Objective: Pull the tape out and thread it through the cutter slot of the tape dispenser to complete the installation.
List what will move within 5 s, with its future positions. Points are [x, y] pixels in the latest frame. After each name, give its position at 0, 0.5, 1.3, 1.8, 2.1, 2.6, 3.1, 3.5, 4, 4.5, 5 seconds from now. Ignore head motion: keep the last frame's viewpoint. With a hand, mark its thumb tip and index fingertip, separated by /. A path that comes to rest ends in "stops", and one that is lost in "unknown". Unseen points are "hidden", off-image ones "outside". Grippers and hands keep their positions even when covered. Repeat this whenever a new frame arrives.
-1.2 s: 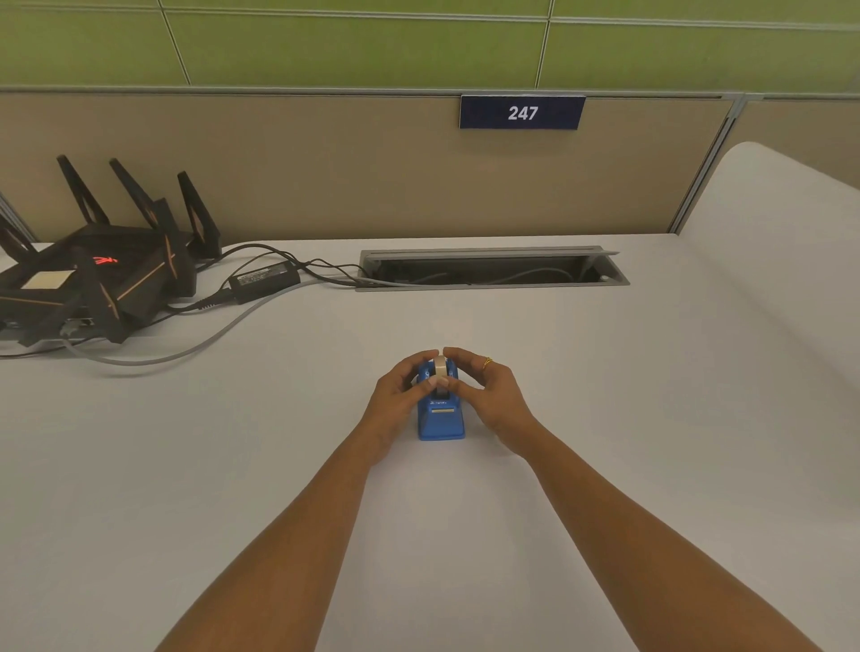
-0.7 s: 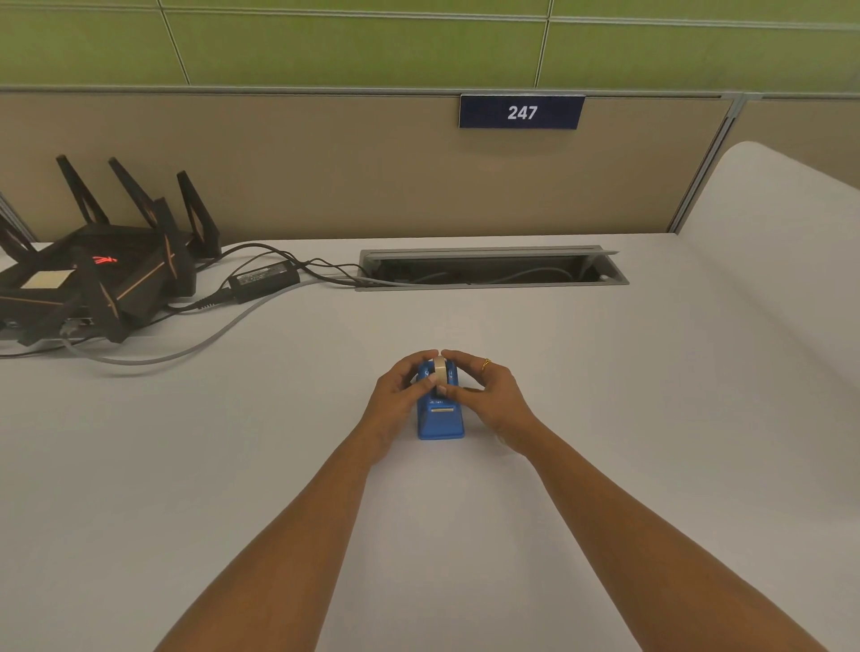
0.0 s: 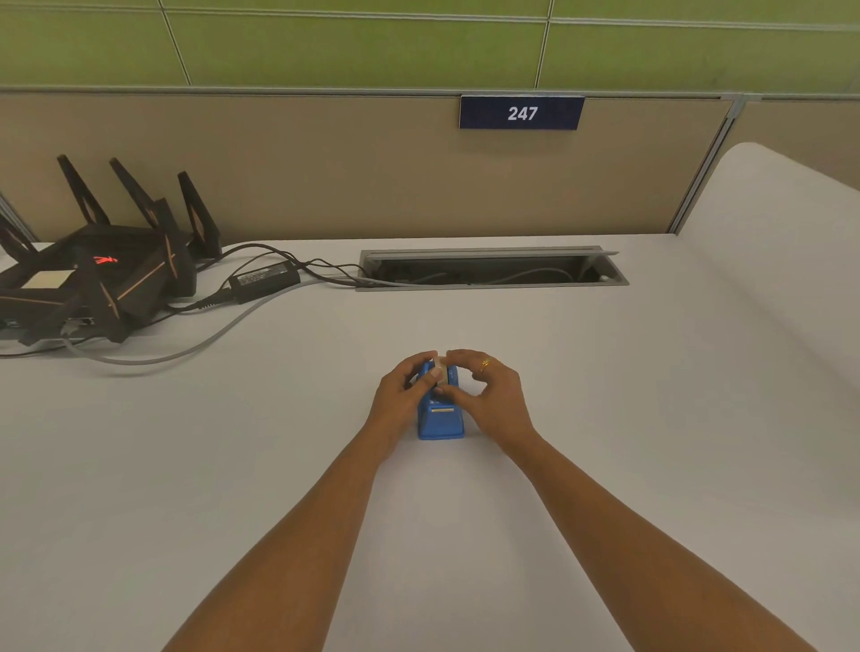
left hand: [435, 367]/[434, 350] [436, 366]/[438, 352] [439, 373]/[434, 351] [439, 362]/[437, 347] [440, 362]/[440, 349] [438, 359]/[433, 343] [440, 391]/[415, 363] stops
right hand: [437, 382]/[442, 357] [442, 381]/[442, 373] [439, 387]/[441, 376] [443, 394]/[443, 386] [440, 405]/[443, 392] [449, 435]/[451, 417] [454, 434]/[438, 398] [444, 432]/[438, 406] [459, 401]/[455, 426] [439, 403]/[436, 416] [443, 409]/[445, 425]

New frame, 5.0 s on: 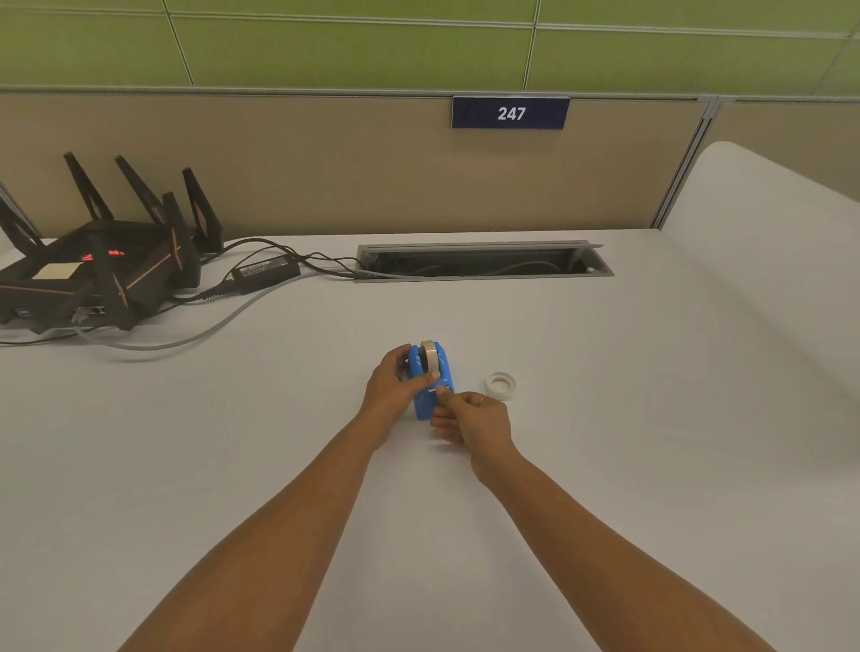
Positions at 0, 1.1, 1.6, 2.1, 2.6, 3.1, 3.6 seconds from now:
left hand: [438, 374]/[415, 347] [439, 375]/[414, 347] [438, 374]/[415, 347] [439, 374]/[416, 346] [417, 363]/[403, 345] [416, 381]/[426, 361] [413, 381]/[413, 365]
right hand: [438, 385]/[441, 399] [442, 386]/[447, 380] [442, 393]/[445, 380] [448, 399]/[455, 389] [446, 399]/[452, 386] [443, 397]/[449, 383] [458, 394]/[452, 386]

